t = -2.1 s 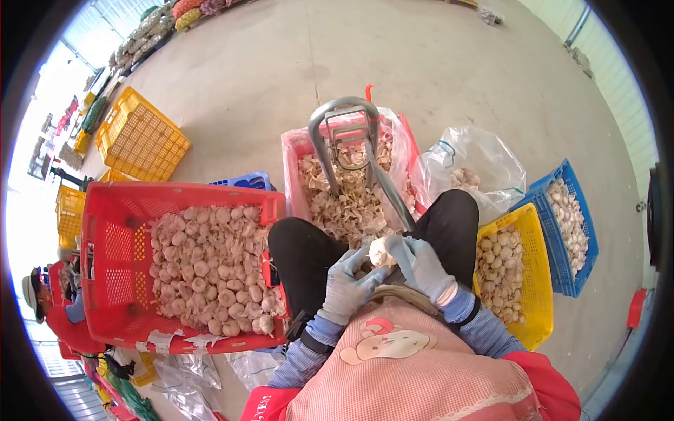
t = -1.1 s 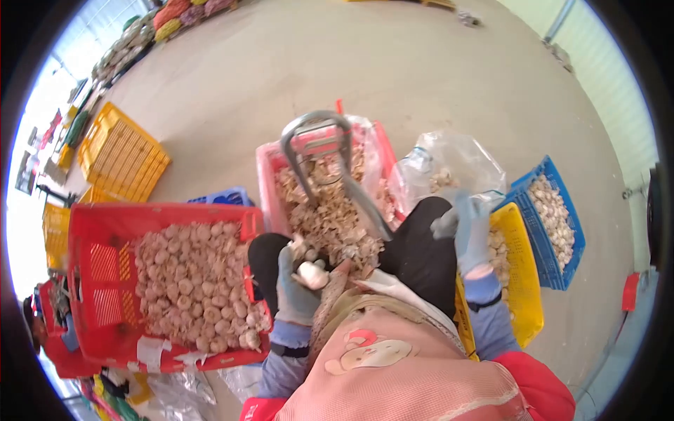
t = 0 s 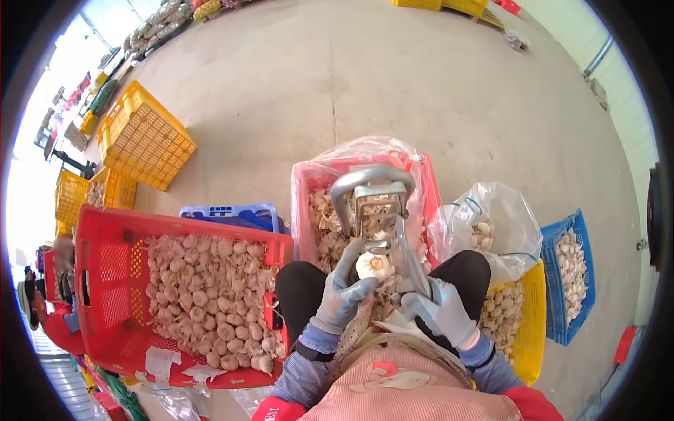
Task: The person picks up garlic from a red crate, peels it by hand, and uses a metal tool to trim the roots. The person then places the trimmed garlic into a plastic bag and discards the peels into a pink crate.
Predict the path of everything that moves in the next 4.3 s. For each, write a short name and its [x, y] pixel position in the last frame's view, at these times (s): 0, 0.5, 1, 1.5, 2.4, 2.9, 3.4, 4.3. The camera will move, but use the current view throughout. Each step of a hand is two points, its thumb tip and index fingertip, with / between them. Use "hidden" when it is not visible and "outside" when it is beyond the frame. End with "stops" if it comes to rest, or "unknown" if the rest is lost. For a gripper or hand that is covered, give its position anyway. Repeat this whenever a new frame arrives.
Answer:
white garlic bulb: [374, 266] [375, 261] [396, 312] [423, 315] [404, 334] [404, 343] [463, 315] hidden
left hand: [374, 282]/[361, 244] [374, 266]/[378, 249] [386, 299]/[389, 308] [417, 327]/[413, 301] [407, 348]/[402, 332] [405, 355]/[400, 335] [360, 323]/[365, 315] [247, 316]/[235, 300]
right hand: [408, 299]/[406, 295] [409, 299]/[410, 288] [386, 330]/[401, 299] [440, 324]/[423, 313] [407, 338]/[407, 322] [408, 343]/[407, 331] [491, 298]/[446, 303] [441, 284]/[432, 272]

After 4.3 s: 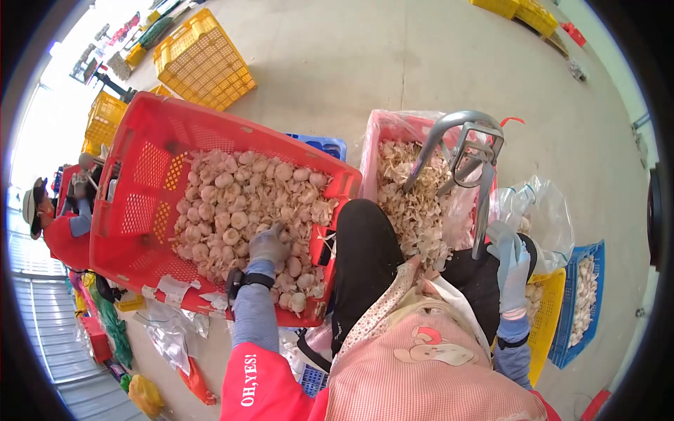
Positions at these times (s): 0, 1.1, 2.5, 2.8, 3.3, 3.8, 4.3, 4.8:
metal garlic root cutter with lever: [477, 171] [477, 171] [477, 171] [477, 171] [482, 162] [484, 158] [476, 171] [476, 171]
white garlic bulb: hidden hidden [456, 262] [445, 260] [450, 209] [459, 202] [458, 230] [468, 251]
pinkish garlic bulb: hidden hidden [398, 266] [425, 292] [439, 241] [447, 227] [439, 254] [441, 297]
left hand: [290, 244]/[279, 226] [218, 216]/[228, 216] [388, 226]/[405, 234] [441, 263]/[445, 249] [455, 222]/[446, 198] [458, 201]/[455, 200] [460, 233]/[462, 227] [461, 257]/[463, 251]
right hand: [506, 235]/[497, 226] [508, 250]/[495, 240] [445, 282]/[467, 239] [458, 277]/[462, 246] [488, 245]/[483, 238] [490, 248]/[489, 239] [481, 252]/[497, 219] [475, 262]/[468, 244]

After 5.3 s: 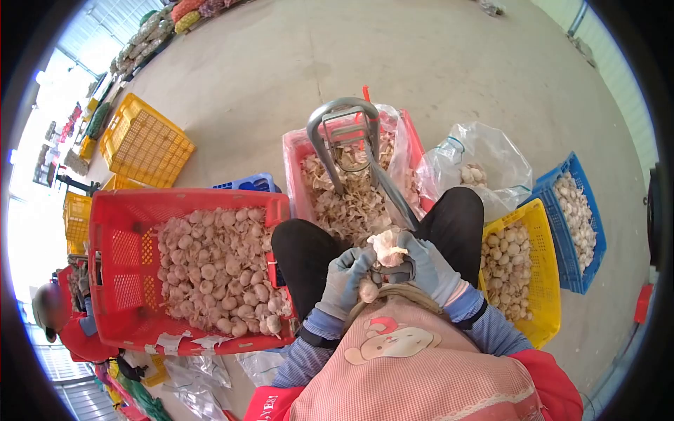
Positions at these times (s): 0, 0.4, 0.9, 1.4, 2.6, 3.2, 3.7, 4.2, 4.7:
white garlic bulb: [388, 248] [383, 262] [387, 262] [465, 192] hidden hidden hidden hidden hidden
pinkish garlic bulb: [368, 290] [369, 299] [350, 285] [331, 269] hidden hidden hidden hidden hidden
left hand: [369, 256]/[377, 251] [372, 267]/[377, 265] [384, 279]/[383, 266] [307, 235]/[324, 228] [213, 268]/[212, 259] [266, 273]/[266, 267] [261, 292]/[261, 284] [265, 299]/[264, 288] [271, 299]/[270, 288]
right hand: [402, 237]/[387, 244] [392, 259]/[384, 259] [388, 257]/[384, 252] [477, 185]/[464, 185] [528, 226]/[534, 219] [529, 183]/[526, 185] [527, 202]/[524, 194] [525, 206]/[501, 200] [519, 199]/[495, 193]

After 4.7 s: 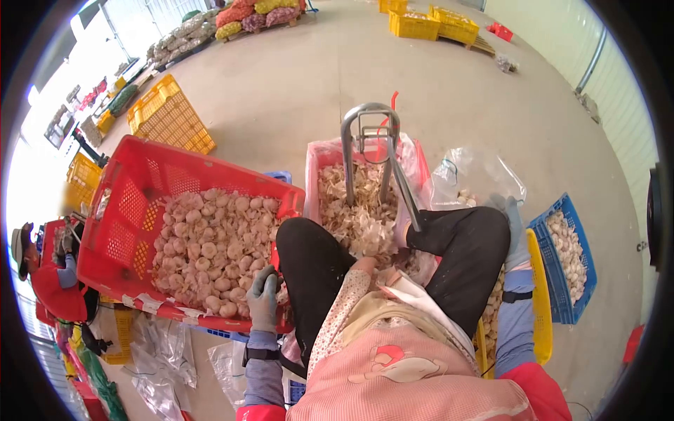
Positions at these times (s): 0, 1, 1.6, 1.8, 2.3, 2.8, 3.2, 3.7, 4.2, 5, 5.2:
white garlic bulb: hidden hidden hidden hidden hidden hidden hidden [338, 210] [371, 182] stops
left hand: [273, 278]/[273, 268] [257, 280]/[261, 276] [269, 271]/[272, 264] [275, 272]/[277, 265] [245, 286]/[238, 272] [234, 283]/[236, 282] [257, 283]/[245, 275] [339, 215]/[334, 201] [370, 185]/[370, 177] [371, 175]/[379, 176] [366, 176]/[376, 179]
right hand: [512, 197]/[491, 198] [494, 215]/[482, 212] [492, 221]/[478, 218] [493, 218]/[484, 215] [479, 195]/[477, 194] [467, 187]/[466, 183] [464, 190]/[466, 180] [354, 216]/[351, 204] [404, 197]/[404, 204] [402, 201]/[406, 191] [400, 183]/[408, 157]

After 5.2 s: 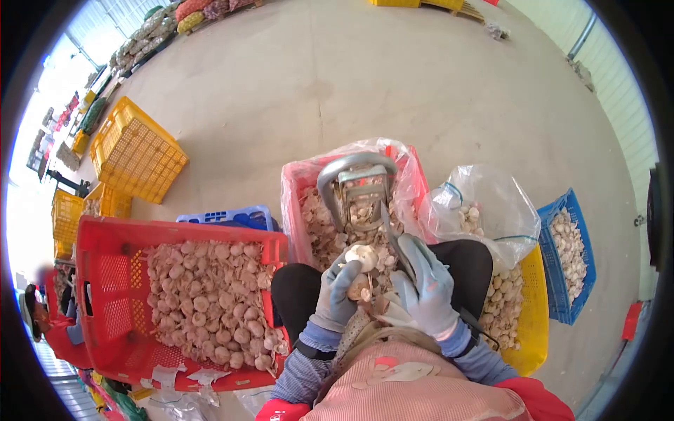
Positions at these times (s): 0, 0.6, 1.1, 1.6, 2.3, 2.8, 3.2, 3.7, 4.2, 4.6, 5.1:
white garlic bulb: [361, 258] [401, 282] [393, 322] [408, 293] [383, 320] [483, 254] hidden hidden hidden hidden hidden
pinkish garlic bulb: [359, 288] [371, 343] [373, 340] [375, 337] [365, 331] [359, 326] [361, 318] [353, 285] [368, 246] [367, 241] [390, 285]
left hand: [355, 263]/[367, 250] [368, 317]/[372, 317] [389, 319]/[380, 314] [387, 317]/[380, 287] [395, 330]/[385, 302] [349, 293]/[358, 294] [339, 290]/[356, 280] [358, 298]/[346, 266] [374, 257]/[366, 235] [369, 251]/[367, 235] [386, 296]/[386, 291]
right hand: [397, 272]/[408, 238] [417, 269]/[394, 279] [405, 299]/[388, 319] [424, 274]/[406, 279] [387, 320]/[390, 308] [496, 252]/[487, 257] [366, 339]/[370, 304] [402, 287]/[407, 263] [409, 279]/[406, 277] [396, 270]/[402, 259] [395, 290]/[390, 273]

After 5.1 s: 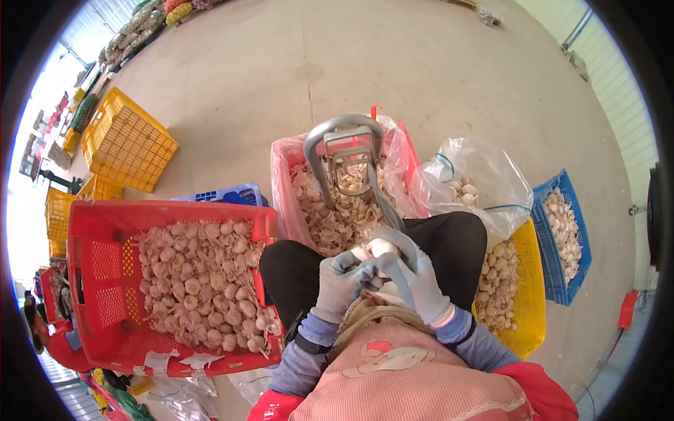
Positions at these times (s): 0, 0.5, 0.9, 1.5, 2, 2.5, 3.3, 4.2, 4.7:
pinkish garlic bulb: [381, 250] [471, 217] hidden hidden hidden hidden hidden hidden hidden
white garlic bulb: hidden hidden hidden [243, 304] [369, 267] hidden hidden hidden hidden
white garlic bulb: hidden hidden hidden hidden hidden hidden [320, 247] [353, 209] [527, 284]
left hand: [377, 262]/[377, 258] [268, 274]/[245, 252] [246, 313]/[234, 305] [234, 304]/[242, 287] [365, 293]/[358, 262] [234, 316]/[222, 311] [322, 268]/[313, 229] [351, 219]/[355, 201] [344, 258]/[344, 236]
right hand: [386, 255]/[381, 239] [485, 205]/[459, 213] [458, 212]/[462, 197] [353, 297]/[344, 270] [363, 280]/[366, 252] [528, 254]/[530, 241] [398, 249]/[395, 244] [376, 227]/[385, 219] [380, 226]/[389, 228]

